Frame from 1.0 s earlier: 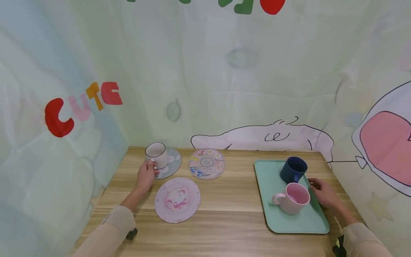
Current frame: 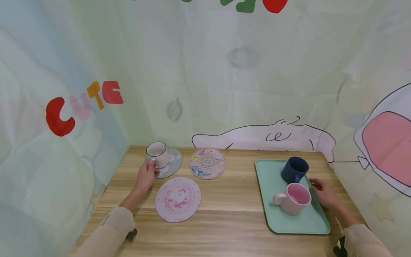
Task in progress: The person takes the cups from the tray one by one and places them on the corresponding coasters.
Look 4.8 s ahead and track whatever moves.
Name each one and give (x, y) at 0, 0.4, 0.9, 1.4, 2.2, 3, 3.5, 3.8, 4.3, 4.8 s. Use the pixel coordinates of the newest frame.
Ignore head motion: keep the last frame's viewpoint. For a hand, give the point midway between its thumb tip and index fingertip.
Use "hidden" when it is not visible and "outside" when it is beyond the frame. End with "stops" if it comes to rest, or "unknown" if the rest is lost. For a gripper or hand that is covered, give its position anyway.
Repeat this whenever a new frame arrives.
left hand: (148, 162) (148, 162) (144, 157) (142, 149) (162, 143) (188, 148) (206, 151) (212, 154) (222, 160) (235, 169)

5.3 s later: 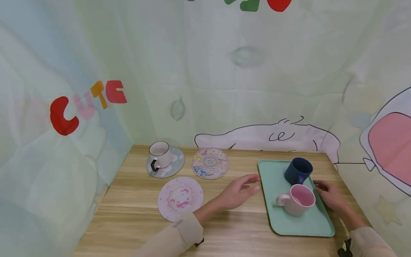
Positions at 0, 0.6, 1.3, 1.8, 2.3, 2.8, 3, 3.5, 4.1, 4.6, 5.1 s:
left hand: (251, 180) (263, 185) (272, 192) (275, 195) (278, 198) (278, 198) (280, 200) stops

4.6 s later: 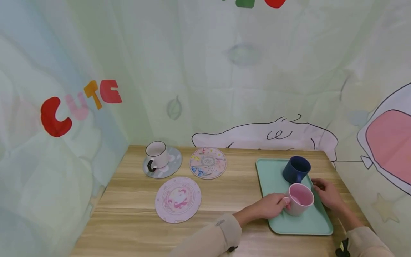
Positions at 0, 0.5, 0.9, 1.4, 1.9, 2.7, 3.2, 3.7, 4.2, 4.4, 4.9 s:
pink mug: (299, 199) (298, 199) (298, 200) (292, 194) (289, 187) (281, 178) (270, 172) (261, 166) (250, 159) (247, 158) (237, 153)
left hand: (279, 202) (279, 202) (279, 204) (274, 198) (271, 193) (265, 183) (254, 176) (246, 171) (236, 164) (233, 164) (224, 159)

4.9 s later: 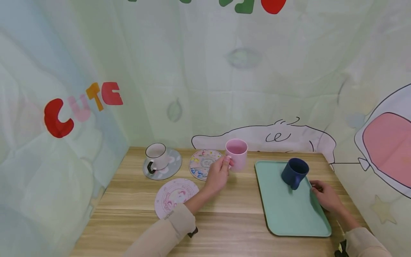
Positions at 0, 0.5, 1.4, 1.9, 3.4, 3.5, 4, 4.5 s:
pink mug: (236, 155) (227, 152) (216, 146) (210, 144) (207, 153) stops
left hand: (223, 160) (215, 156) (205, 153) (200, 151) (198, 158) stops

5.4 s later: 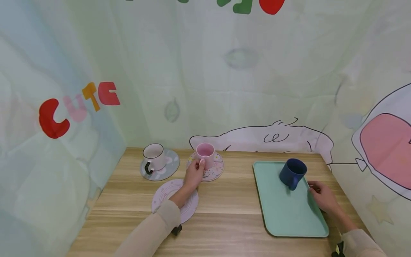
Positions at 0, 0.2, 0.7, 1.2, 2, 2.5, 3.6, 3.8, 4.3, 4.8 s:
left hand: (196, 161) (195, 161) (195, 160) (191, 155) (198, 151) (209, 154) (230, 162) (235, 164) (245, 167) (252, 167)

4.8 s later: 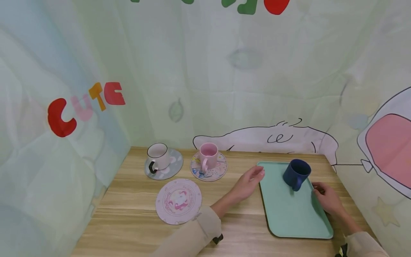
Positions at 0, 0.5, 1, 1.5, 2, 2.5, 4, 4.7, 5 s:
dark blue mug: (297, 174) (297, 174) (297, 174) (297, 174) (297, 174) (297, 173) (291, 182) stops
left hand: (255, 167) (265, 170) (277, 175) (284, 180) (290, 182) (292, 184) (275, 186) stops

